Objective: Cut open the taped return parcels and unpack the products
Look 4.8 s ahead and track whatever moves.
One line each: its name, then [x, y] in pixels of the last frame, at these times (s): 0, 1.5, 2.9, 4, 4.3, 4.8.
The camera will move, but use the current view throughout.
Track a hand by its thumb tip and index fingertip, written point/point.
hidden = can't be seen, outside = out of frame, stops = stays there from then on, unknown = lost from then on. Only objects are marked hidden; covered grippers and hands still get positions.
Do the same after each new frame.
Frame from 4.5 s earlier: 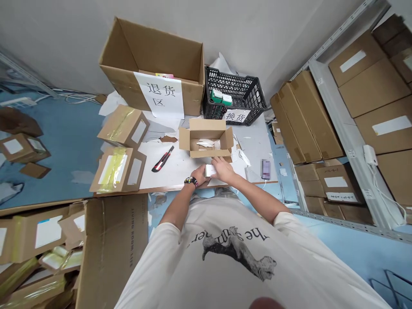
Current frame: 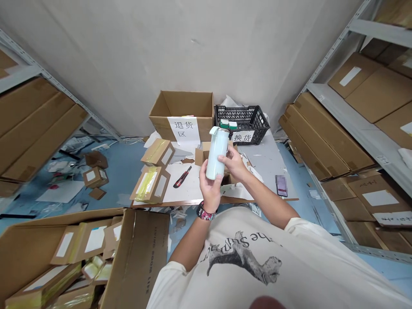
light blue bottle: [217, 154] [246, 174] hidden hidden hidden hidden
left hand: [217, 175]/[206, 160] [222, 181]/[223, 178] [227, 187]/[223, 178] [222, 182]/[222, 177] [226, 188]/[221, 175] [224, 190]/[223, 175]
right hand: [219, 154]/[217, 144] [254, 171]/[257, 164] [226, 183]/[225, 179] [228, 180]/[226, 174] [226, 186]/[224, 175] [224, 189]/[223, 176]

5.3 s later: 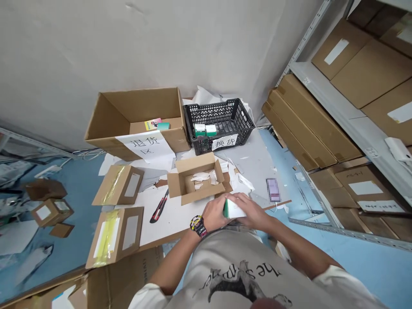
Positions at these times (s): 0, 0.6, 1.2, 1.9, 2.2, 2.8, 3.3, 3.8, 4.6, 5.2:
green and white product box: [233, 209] [226, 121] [217, 126] stops
open small cardboard shipping box: [197, 179] [197, 179] [198, 180] [202, 180] [204, 177] [212, 177] [299, 218] [278, 213] stops
left hand: [232, 214]/[233, 195] [230, 153]/[219, 139] [188, 178]/[178, 170] [180, 191]/[174, 188] [179, 192]/[180, 196] [194, 191]/[190, 199] [291, 223]/[283, 225] [314, 246]/[306, 230] [200, 232]/[197, 232] [189, 222]/[186, 217]
right hand: [237, 214]/[224, 194] [227, 126]/[221, 112] [221, 137]/[223, 126] [216, 182]/[217, 183] [214, 180]/[215, 184] [238, 194]/[237, 197] [354, 270]/[335, 265] outside [266, 200]/[272, 192] [228, 199]/[226, 192]

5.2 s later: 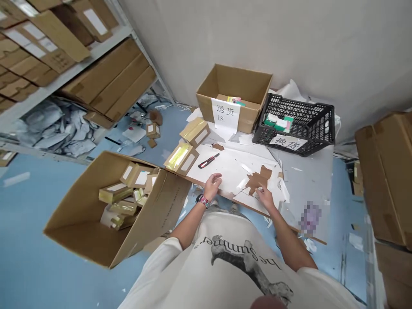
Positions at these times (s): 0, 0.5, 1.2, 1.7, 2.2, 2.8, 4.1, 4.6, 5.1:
yellow-taped cardboard parcel: [182, 160] [181, 158] [221, 163] [241, 172] [233, 170] [234, 168] [238, 173] [236, 168] [241, 171]
left hand: [222, 179]/[221, 175] [182, 168]/[168, 156] [212, 176]/[210, 156] [232, 181]/[235, 163] [227, 175]/[220, 157] [225, 171]/[224, 164] [225, 175]/[226, 168] [221, 162]/[219, 164] [229, 171]/[230, 166]
right hand: [257, 188]/[257, 184] [217, 174]/[217, 170] [238, 165]/[239, 161] [251, 176]/[255, 170] [247, 178]/[247, 173] [248, 181]/[249, 173] [254, 182]/[255, 176] [249, 174]/[250, 170] [255, 178]/[255, 175]

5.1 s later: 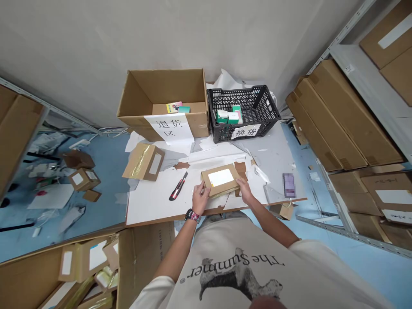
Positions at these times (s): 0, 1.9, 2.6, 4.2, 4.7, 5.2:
yellow-taped cardboard parcel: [220, 179] [212, 173] [210, 176] hidden hidden [210, 174]
red and black utility knife: [178, 187] [178, 187] [212, 174] [225, 175] [221, 177] [223, 173]
left hand: [209, 186]/[207, 179] [195, 188]/[193, 180] [204, 187]/[206, 184] unknown
right hand: [237, 179]/[235, 175] [227, 182]/[226, 176] [211, 179]/[211, 173] [239, 174]/[238, 169] [237, 175]/[237, 168] [231, 175]/[231, 170]

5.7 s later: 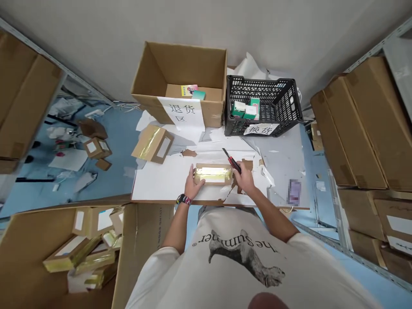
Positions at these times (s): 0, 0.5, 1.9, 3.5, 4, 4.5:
red and black utility knife: [233, 162] [218, 170] [217, 167] [251, 175] hidden hidden
left hand: [204, 179]/[192, 164] [206, 182]/[200, 161] stops
right hand: [234, 170]/[232, 164] [220, 176]/[207, 170] [224, 175]/[211, 169] [259, 186]/[243, 173] unknown

